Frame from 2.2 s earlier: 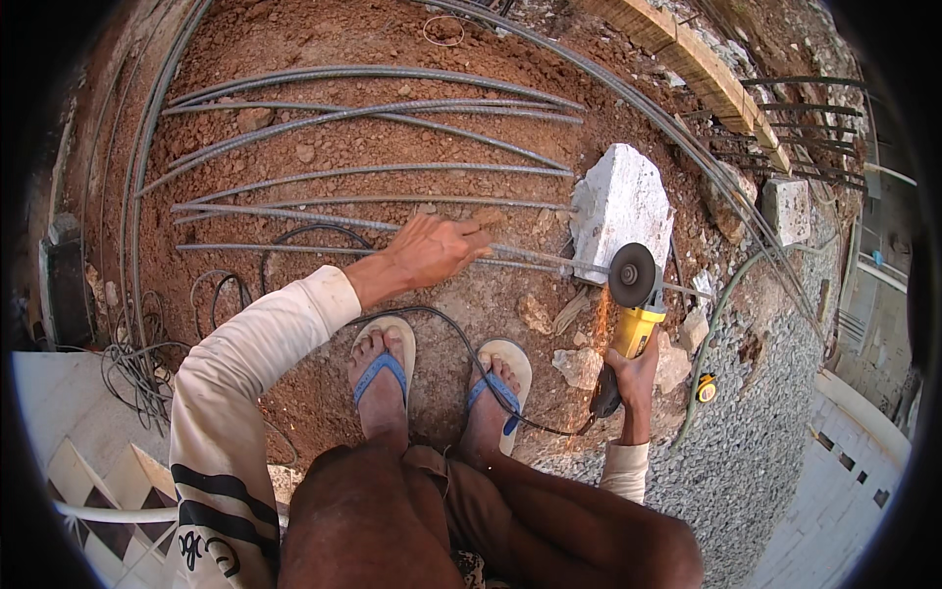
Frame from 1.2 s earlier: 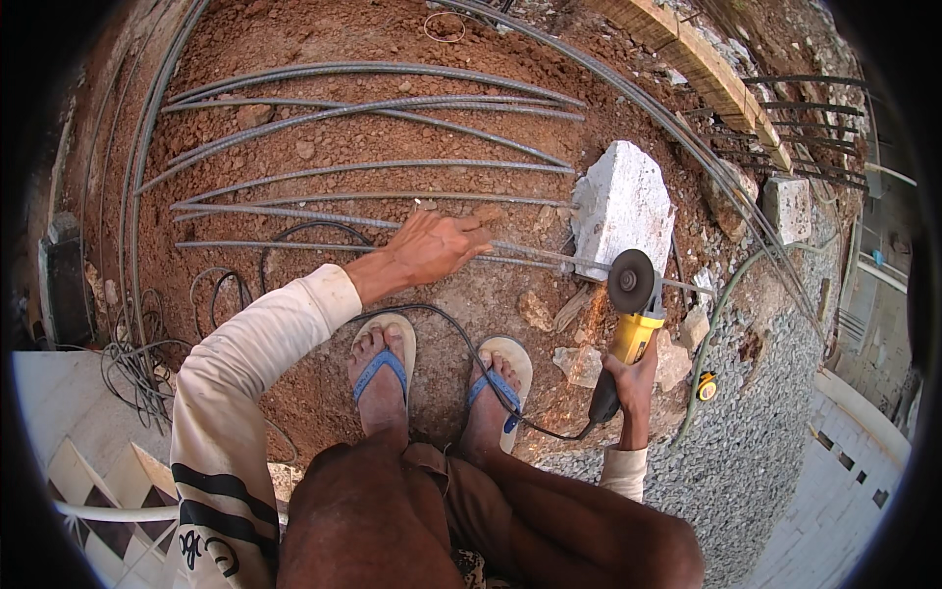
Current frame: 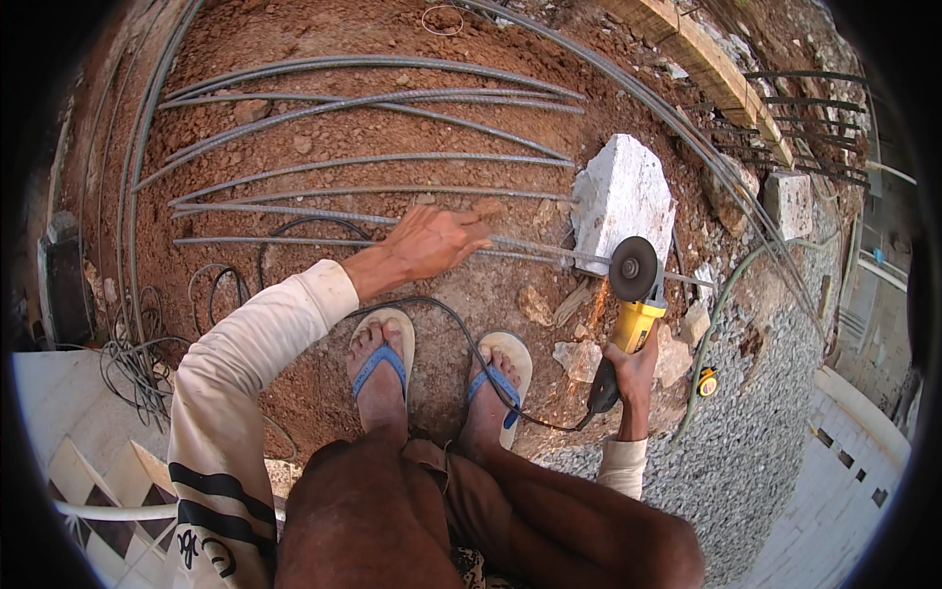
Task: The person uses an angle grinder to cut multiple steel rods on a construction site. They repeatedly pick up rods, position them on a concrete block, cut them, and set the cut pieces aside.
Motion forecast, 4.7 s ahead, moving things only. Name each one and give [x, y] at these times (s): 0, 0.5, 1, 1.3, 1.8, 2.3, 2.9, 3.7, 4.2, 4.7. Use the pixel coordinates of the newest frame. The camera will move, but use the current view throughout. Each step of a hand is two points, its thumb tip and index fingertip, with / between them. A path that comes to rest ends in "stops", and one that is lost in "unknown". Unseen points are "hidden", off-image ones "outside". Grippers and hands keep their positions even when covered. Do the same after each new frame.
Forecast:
yellow angle grinder: [633, 324] [631, 328] [633, 321] [633, 322] [637, 327] [643, 353] [640, 355] [651, 361] stops
ribbed steel rod: [408, 224] [408, 225] [408, 224] [408, 224] [409, 223] [388, 240] [367, 237] [354, 202] [351, 200] [355, 193]
short steel rod offcut: [670, 275] [669, 199] stops
left hand: [480, 249]/[481, 234] [480, 249]/[480, 236] [481, 248]/[478, 235] [483, 245]/[473, 236] [486, 241]/[474, 235] [463, 266]/[460, 252] [432, 254]/[439, 238] [414, 213]/[425, 197] [421, 216]/[429, 201] [390, 150]/[389, 117]
right hand: [608, 345]/[631, 315] [607, 349]/[630, 320] [608, 342]/[630, 314] [606, 342]/[630, 314] [609, 346]/[635, 317] [614, 369]/[637, 347] [612, 371]/[634, 349] [627, 372]/[644, 361] stops

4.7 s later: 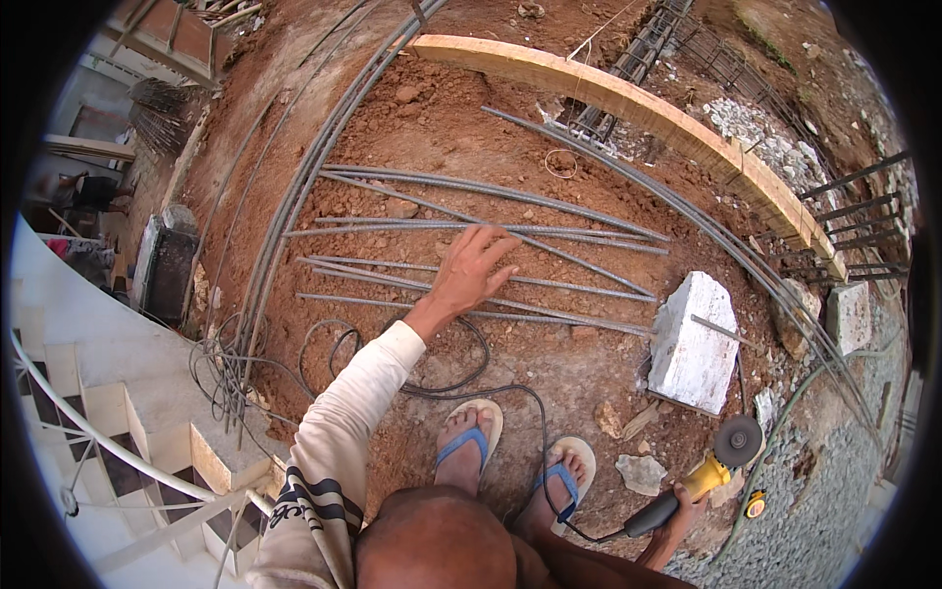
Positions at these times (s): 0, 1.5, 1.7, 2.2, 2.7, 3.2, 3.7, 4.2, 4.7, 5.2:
ribbed steel rod: [474, 297] [474, 297] [474, 297] [474, 297] [474, 297] [474, 297] [474, 297] [469, 305] [475, 269] [493, 260]
ribbed steel rod: [478, 227] [479, 224] [483, 207] [528, 231] [498, 189] [502, 181] stops
ribbed steel rod: [490, 228] [490, 228] [498, 220] [528, 236] [503, 197] stops
ribbed steel rod: [486, 275] [486, 275] [486, 275] [486, 275] [486, 275] [486, 275] [491, 235] [488, 260] [482, 250] [498, 248]
ribbed steel rod: [477, 294] [477, 294] [477, 294] [477, 294] [477, 294] [477, 294] [477, 294] [475, 298] [480, 264] [498, 256]
left hand: [512, 271]/[515, 244] [468, 232]/[476, 216] [469, 217]/[479, 200] [527, 241]/[535, 223] [506, 202]/[512, 183] [492, 280]/[496, 255] [486, 240]/[496, 225] [492, 309]/[499, 289] [492, 273]/[501, 257] [509, 264]/[513, 239]

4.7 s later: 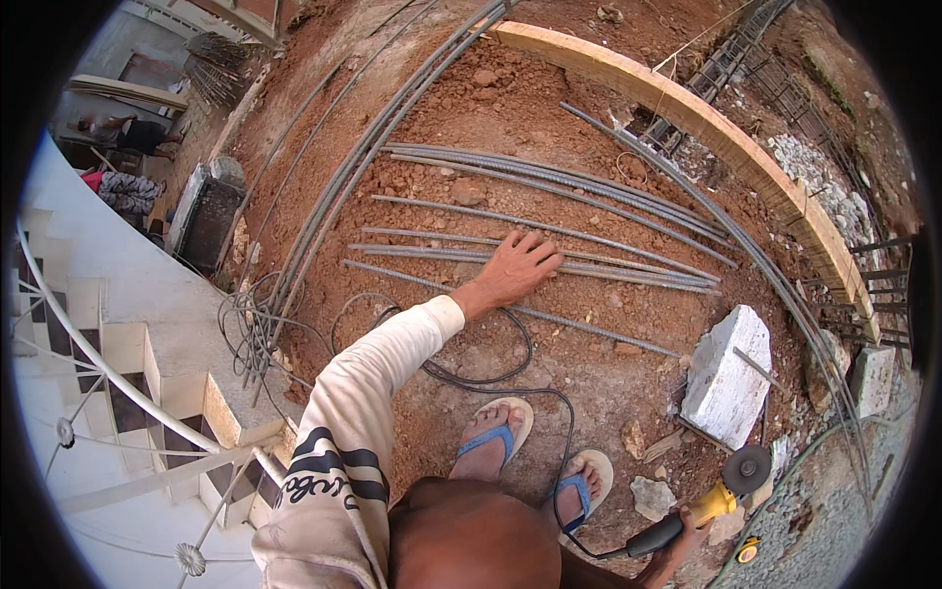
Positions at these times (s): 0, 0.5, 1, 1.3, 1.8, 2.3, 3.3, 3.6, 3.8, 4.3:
yellow angle grinder: [712, 505] [701, 510] [689, 512] [689, 512] [702, 542] [709, 538] stops
ribbed steel rod: [512, 308] [512, 308] [512, 308] [512, 308] [512, 308] [513, 313] [646, 367] [654, 381] stops
long ribbed steel rod: hidden [800, 318] [809, 353] [813, 355] [765, 404] [723, 428] stops
ribbed steel rod: [534, 261] [561, 256] hidden hidden hidden hidden hidden hidden hidden hidden
left hand: [547, 272]/[559, 258] [566, 266]/[575, 242] [609, 149]/[621, 131] [605, 139]/[615, 126] [571, 284]/[572, 271] [580, 332]/[577, 313] [729, 409]/[733, 405] [716, 416]/[714, 408] [704, 399]/[693, 385] [670, 386]/[649, 381]
right hand: [686, 508]/[704, 499] [675, 514]/[696, 506] [665, 512]/[688, 506] [665, 511]/[689, 504] [678, 541]/[698, 534] [684, 540]/[702, 532] [689, 540]/[704, 535] [692, 545]/[701, 541] [694, 542]/[704, 537] [693, 535]/[700, 531]

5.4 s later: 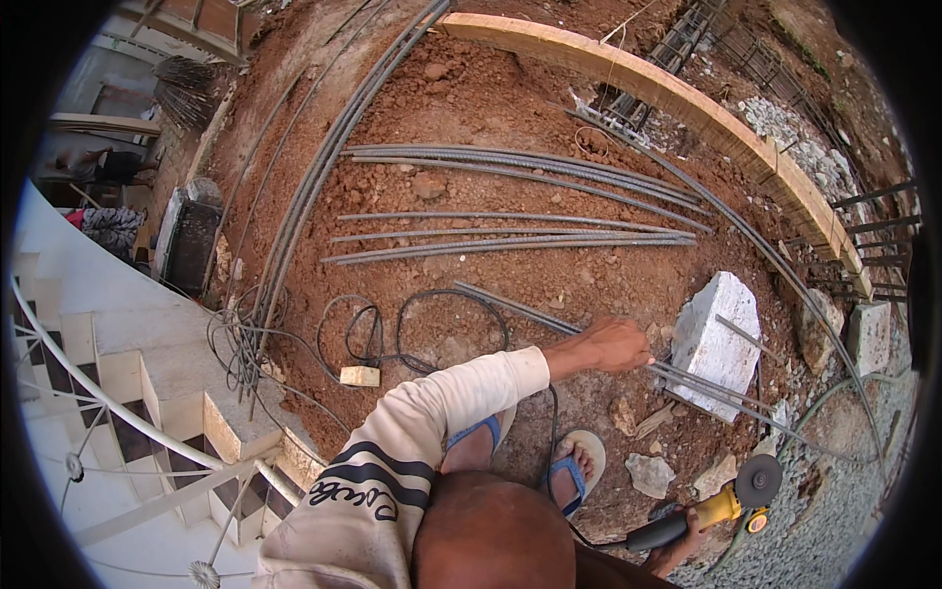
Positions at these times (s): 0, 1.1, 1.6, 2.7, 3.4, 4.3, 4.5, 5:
yellow angle grinder: [717, 508] [690, 498] [687, 473] [689, 455] stops
ribbed steel rod: [636, 358] [560, 312] [536, 322] [536, 313] stops
long ribbed steel rod: [709, 395] [707, 390] [687, 400] [684, 391] stops
left hand: [650, 362]/[630, 357] [521, 304]/[499, 288] [487, 306]/[469, 291] [494, 301]/[474, 287] [496, 302]/[477, 287] [501, 306]/[481, 291] stops
right hand: [694, 509]/[701, 504] [665, 504]/[692, 489] [661, 484]/[692, 464] [662, 466]/[695, 445] stops

